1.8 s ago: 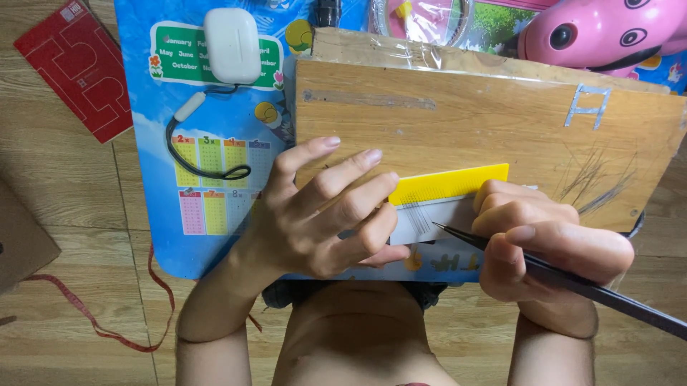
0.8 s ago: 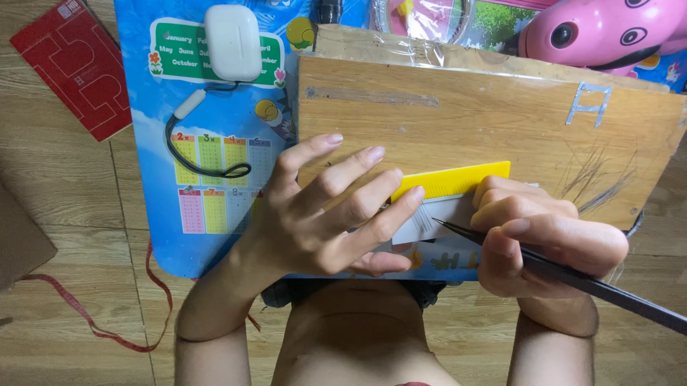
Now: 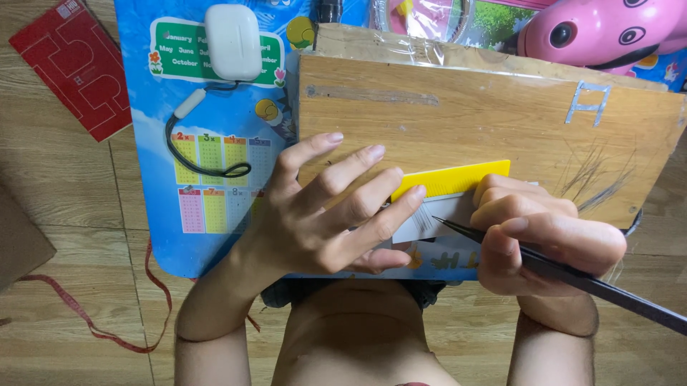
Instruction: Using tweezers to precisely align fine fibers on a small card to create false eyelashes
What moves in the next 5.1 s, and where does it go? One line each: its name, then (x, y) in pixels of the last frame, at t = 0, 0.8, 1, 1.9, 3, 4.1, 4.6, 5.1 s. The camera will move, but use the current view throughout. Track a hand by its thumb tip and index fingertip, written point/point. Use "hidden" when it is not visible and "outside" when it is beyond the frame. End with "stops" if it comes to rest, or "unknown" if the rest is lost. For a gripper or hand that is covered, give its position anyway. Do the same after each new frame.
left hand: (414, 267)/(418, 192) (413, 265)/(419, 184) (416, 267)/(419, 190) (415, 266)/(420, 192) (410, 266)/(422, 198) (401, 252)/(425, 201) (400, 257)/(424, 197) (394, 262)/(429, 197)
right hand: (500, 232)/(520, 226) (489, 235)/(513, 230) (489, 235)/(506, 236) (484, 227)/(501, 236) (487, 229)/(507, 239) (499, 235)/(536, 247) (497, 229)/(506, 252) (496, 232)/(517, 253)

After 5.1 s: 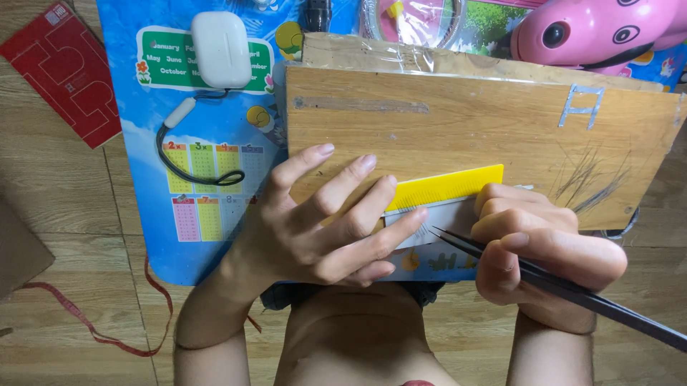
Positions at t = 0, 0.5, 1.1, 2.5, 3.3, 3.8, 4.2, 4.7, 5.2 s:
black tweezers: (565, 287) (548, 284) (534, 283) outside outside outside outside outside outside
left hand: (387, 275)/(422, 207) (400, 266)/(407, 197) (396, 270)/(407, 198) (399, 269)/(374, 216) (414, 266)/(396, 211) (412, 265)/(394, 207) (412, 263)/(395, 208) (412, 266)/(396, 209) (412, 267)/(400, 209)
right hand: (488, 245)/(510, 262) (476, 241)/(484, 237) (469, 237)/(479, 230) outside (665, 227)/outside (669, 225)/outside (664, 237)/outside outside outside

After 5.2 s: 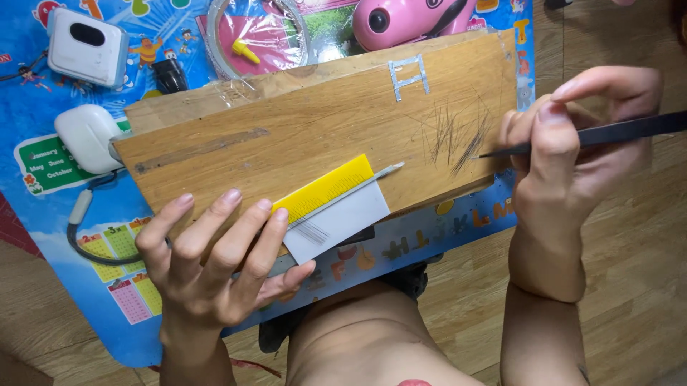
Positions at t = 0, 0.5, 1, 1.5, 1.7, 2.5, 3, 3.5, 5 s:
black tweezers: (596, 136) (505, 182) (483, 188) (490, 217) (498, 226) (505, 229) (515, 237) (501, 192) (492, 178)
right hand: (550, 103)/(573, 99) (422, 179)/(438, 199) (407, 188)/(423, 204) (404, 191)/(424, 216) (419, 200)/(438, 217) (437, 208)/(438, 205) (445, 220)/(449, 218) (436, 191)/(464, 205) (426, 179)/(452, 200)

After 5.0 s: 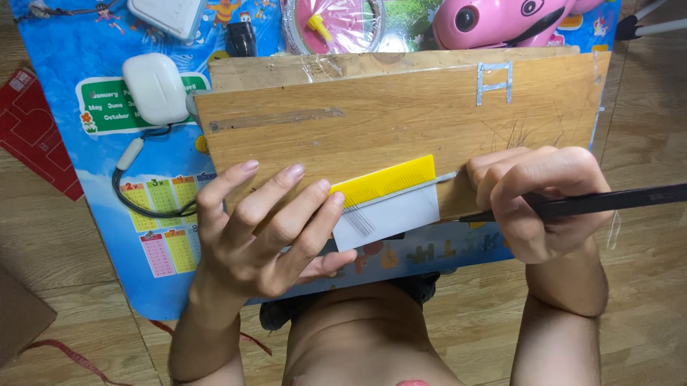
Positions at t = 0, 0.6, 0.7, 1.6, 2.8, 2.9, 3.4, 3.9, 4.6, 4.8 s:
black tweezers: (574, 206) (574, 208) (574, 208) (573, 216) (539, 285) (536, 286) (536, 286) (561, 297) (562, 270) (559, 270)
right hand: (501, 194)/(518, 219) (493, 196)/(512, 224) (495, 197)/(510, 224) (493, 199)/(505, 219) (473, 241)/(488, 238) (473, 241)/(489, 240) (473, 236)/(489, 242) (493, 256)/(515, 249) (492, 233)/(510, 229) (487, 234)/(501, 230)

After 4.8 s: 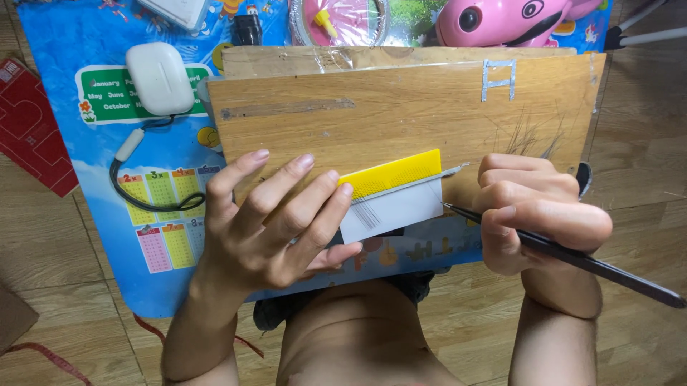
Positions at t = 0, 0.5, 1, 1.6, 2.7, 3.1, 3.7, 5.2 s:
black tweezers: (565, 254) (557, 254) (555, 256) (563, 251) (568, 256) (554, 243) (559, 247) (545, 256)
right hand: (495, 221)/(507, 218) (485, 220)/(497, 227) (485, 216)/(497, 221) (493, 222)/(505, 225) (490, 219)/(510, 221) (479, 205)/(498, 218) (487, 214)/(503, 215) (479, 216)/(488, 217)

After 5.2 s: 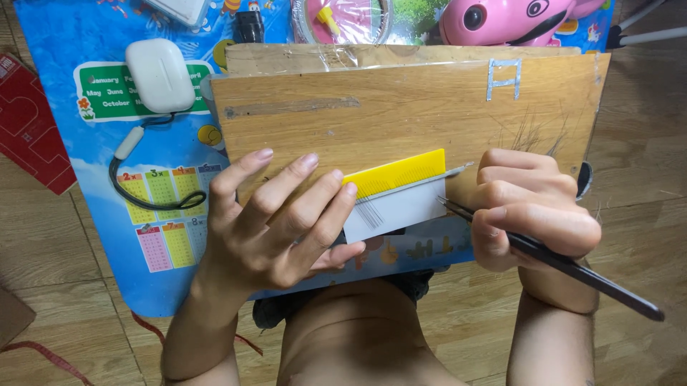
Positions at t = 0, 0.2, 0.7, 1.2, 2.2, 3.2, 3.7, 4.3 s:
black tweezers: (551, 257) (543, 268) (550, 264) (555, 246) (555, 243) (560, 231) (539, 243) (522, 246)
left hand: (365, 248)/(349, 189) (365, 248)/(352, 189) (362, 249)/(351, 189) (362, 250)/(349, 191) (362, 246)/(349, 189) (366, 254)/(348, 188) (383, 201)/(383, 206) (387, 210)/(394, 214)
right hand: (484, 218)/(493, 218) (482, 220)/(494, 225) (483, 221)/(498, 222) (486, 210)/(504, 212) (483, 207)/(502, 212) (516, 206)/(542, 199) (515, 238)/(492, 226) (495, 213)/(529, 223)

